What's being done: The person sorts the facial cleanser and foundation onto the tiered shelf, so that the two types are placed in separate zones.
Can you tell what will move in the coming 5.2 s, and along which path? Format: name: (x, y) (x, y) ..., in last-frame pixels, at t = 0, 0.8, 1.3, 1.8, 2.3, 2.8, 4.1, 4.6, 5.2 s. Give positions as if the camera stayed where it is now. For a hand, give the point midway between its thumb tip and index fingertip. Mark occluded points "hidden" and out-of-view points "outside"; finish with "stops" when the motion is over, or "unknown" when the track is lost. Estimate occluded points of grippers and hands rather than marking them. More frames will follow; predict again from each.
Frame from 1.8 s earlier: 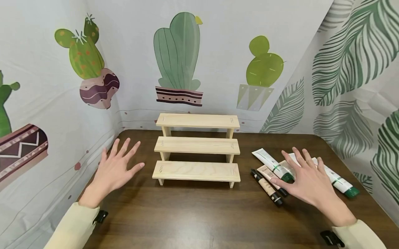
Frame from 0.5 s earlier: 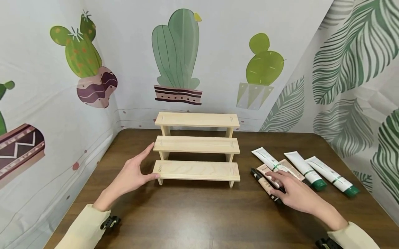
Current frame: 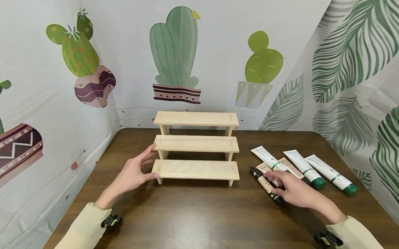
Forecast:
slim black and beige foundation tube: (265, 183) (261, 184) (260, 185) (259, 185) (260, 180) (261, 178) (247, 147) (226, 130) (205, 111)
right hand: (268, 184) (263, 187) (264, 187) (263, 191) (266, 188) (266, 185) (248, 154) (227, 137) (204, 118)

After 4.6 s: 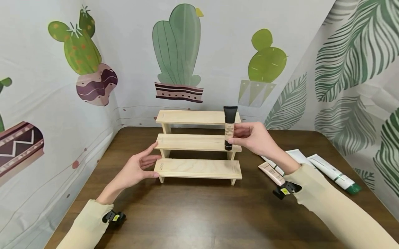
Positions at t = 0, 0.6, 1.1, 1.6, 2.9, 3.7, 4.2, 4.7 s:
slim black and beige foundation tube: (229, 129) (208, 110) (195, 99) (180, 98) (173, 99) stops
right hand: (230, 136) (207, 117) (193, 106) (179, 103) (174, 105) (180, 105) (212, 117) (247, 143)

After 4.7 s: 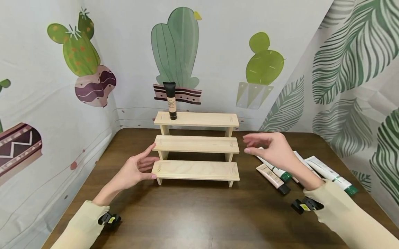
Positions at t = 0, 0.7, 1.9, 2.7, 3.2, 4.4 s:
pink BB cream tube with black cap: (272, 179) (272, 179) (271, 177) (270, 179) (268, 179) (259, 180)
right hand: (245, 145) (277, 171) (276, 178) (275, 180) (271, 180) (262, 181)

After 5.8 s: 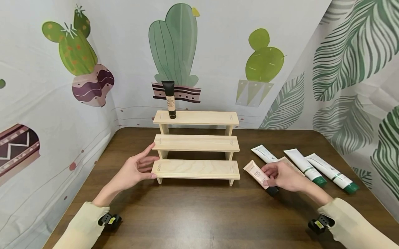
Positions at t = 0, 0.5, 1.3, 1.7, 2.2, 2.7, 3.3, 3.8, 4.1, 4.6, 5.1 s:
pink BB cream tube with black cap: (260, 177) (263, 170) (266, 149) (259, 144) (240, 132) (224, 118) (208, 112) (198, 103) (195, 102) (192, 102) (190, 103)
right hand: (263, 180) (265, 171) (268, 151) (262, 145) (243, 134) (226, 120) (209, 114) (199, 105) (196, 104) (193, 103) (192, 104)

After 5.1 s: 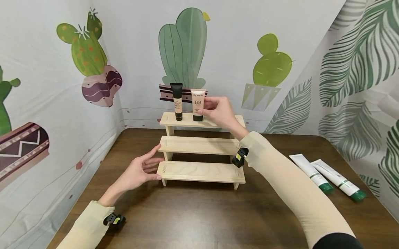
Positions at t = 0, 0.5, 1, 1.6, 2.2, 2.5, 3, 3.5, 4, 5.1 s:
right hand: (199, 106) (199, 106) (198, 106) (199, 108) (205, 111) (211, 115) (223, 125) (245, 133) (262, 142) (283, 164)

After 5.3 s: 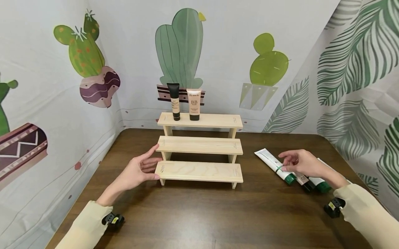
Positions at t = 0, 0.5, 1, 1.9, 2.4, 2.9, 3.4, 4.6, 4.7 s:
white cleanser tube with green cap: (274, 165) (274, 164) (271, 165) (268, 167) stops
right hand: (282, 164) (281, 166) (279, 167) (277, 168) (275, 168) (274, 169) (273, 169) (270, 174) (270, 173)

